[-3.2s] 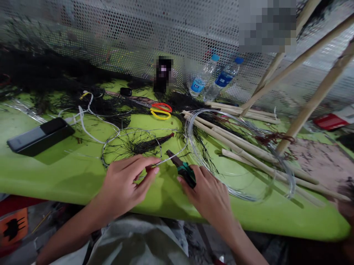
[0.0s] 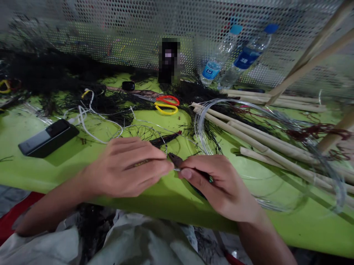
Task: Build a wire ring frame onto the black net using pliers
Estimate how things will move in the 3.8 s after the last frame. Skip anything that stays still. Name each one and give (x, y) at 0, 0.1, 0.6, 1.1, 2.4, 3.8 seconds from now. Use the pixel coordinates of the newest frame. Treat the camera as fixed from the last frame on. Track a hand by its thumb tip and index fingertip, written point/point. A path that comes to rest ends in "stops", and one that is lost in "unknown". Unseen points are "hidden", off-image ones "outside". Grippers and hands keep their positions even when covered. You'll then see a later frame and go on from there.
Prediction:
green and black pliers: (187, 169) (188, 169) (189, 171) (182, 162) (182, 165) (185, 176)
single silver wire loop: (176, 169) (175, 169) (171, 171) (169, 178) (163, 168) (167, 165)
left hand: (160, 167)/(169, 169) (158, 168)/(163, 168) (150, 180)/(163, 178) (160, 175)/(164, 173) (142, 163)/(149, 162) (156, 167)/(159, 163)
right hand: (179, 169)/(185, 185) (179, 168)/(184, 185) (179, 173)/(177, 182) (176, 179)/(172, 184) (176, 170)/(173, 179) (185, 174)/(193, 167)

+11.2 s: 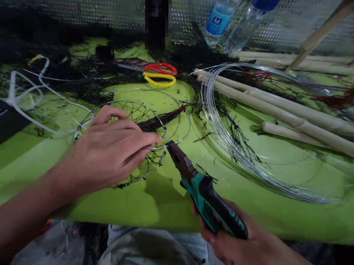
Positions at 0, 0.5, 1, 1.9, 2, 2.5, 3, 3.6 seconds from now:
left hand: (152, 143)/(157, 143) (151, 144)/(166, 141) (138, 152)/(145, 150) (151, 152)/(143, 158) (152, 152)/(139, 165) (152, 147)/(155, 147) (154, 146)/(153, 148) (149, 148)/(149, 156)

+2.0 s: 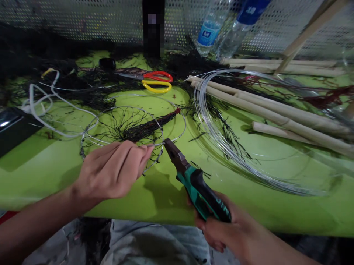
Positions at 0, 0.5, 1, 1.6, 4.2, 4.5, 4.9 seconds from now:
left hand: (150, 150)/(139, 161) (151, 145)/(153, 145) (152, 144)/(152, 147) (148, 146)/(148, 153) (143, 147)/(150, 153) (142, 143)/(150, 148) (142, 147)/(151, 150)
right hand: (200, 221)/(198, 221) (199, 218)/(199, 219) (199, 219)/(199, 218) (199, 221)/(198, 219) (196, 216)/(196, 215) (194, 215)/(194, 216) (194, 215)/(193, 215)

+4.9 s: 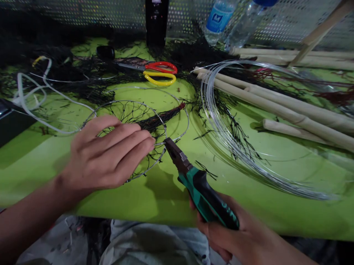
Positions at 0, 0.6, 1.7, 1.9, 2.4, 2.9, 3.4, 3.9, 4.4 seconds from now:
green and black pliers: (198, 184) hidden (197, 184) (197, 183) (197, 183) (196, 182) (197, 183) (199, 181) (201, 172)
single silver wire loop: (162, 144) (162, 142) (163, 144) (162, 144) (163, 142) (161, 143) (162, 143) (164, 139) (170, 132)
left hand: (143, 146)/(154, 149) (154, 144)/(152, 148) (162, 145)/(152, 149) (158, 144)/(151, 151) (151, 146)/(156, 144) (141, 150)/(148, 159) (156, 145)/(151, 149) (153, 140)/(152, 139) (142, 132)/(166, 138)

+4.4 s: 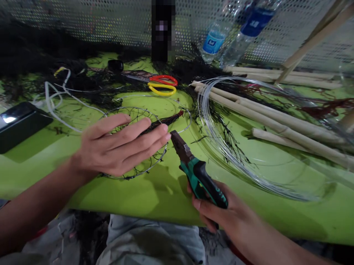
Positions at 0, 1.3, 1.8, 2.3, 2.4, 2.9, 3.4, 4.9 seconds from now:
green and black pliers: (196, 172) (196, 173) (194, 171) (195, 173) (194, 173) (193, 173) (198, 169) (278, 170)
single silver wire loop: (171, 135) (166, 137) (167, 136) (165, 137) (165, 137) (165, 137) (179, 130) (215, 199)
left hand: (148, 134)/(167, 140) (153, 136)/(160, 140) (162, 141)/(166, 144) unknown
right hand: (192, 195)/(200, 201) (193, 195)/(195, 202) (194, 195)/(197, 202) (193, 197)/(195, 201) (194, 197)/(192, 201) (195, 201)/(191, 198) (197, 196)/(195, 192) (320, 105)/(309, 128)

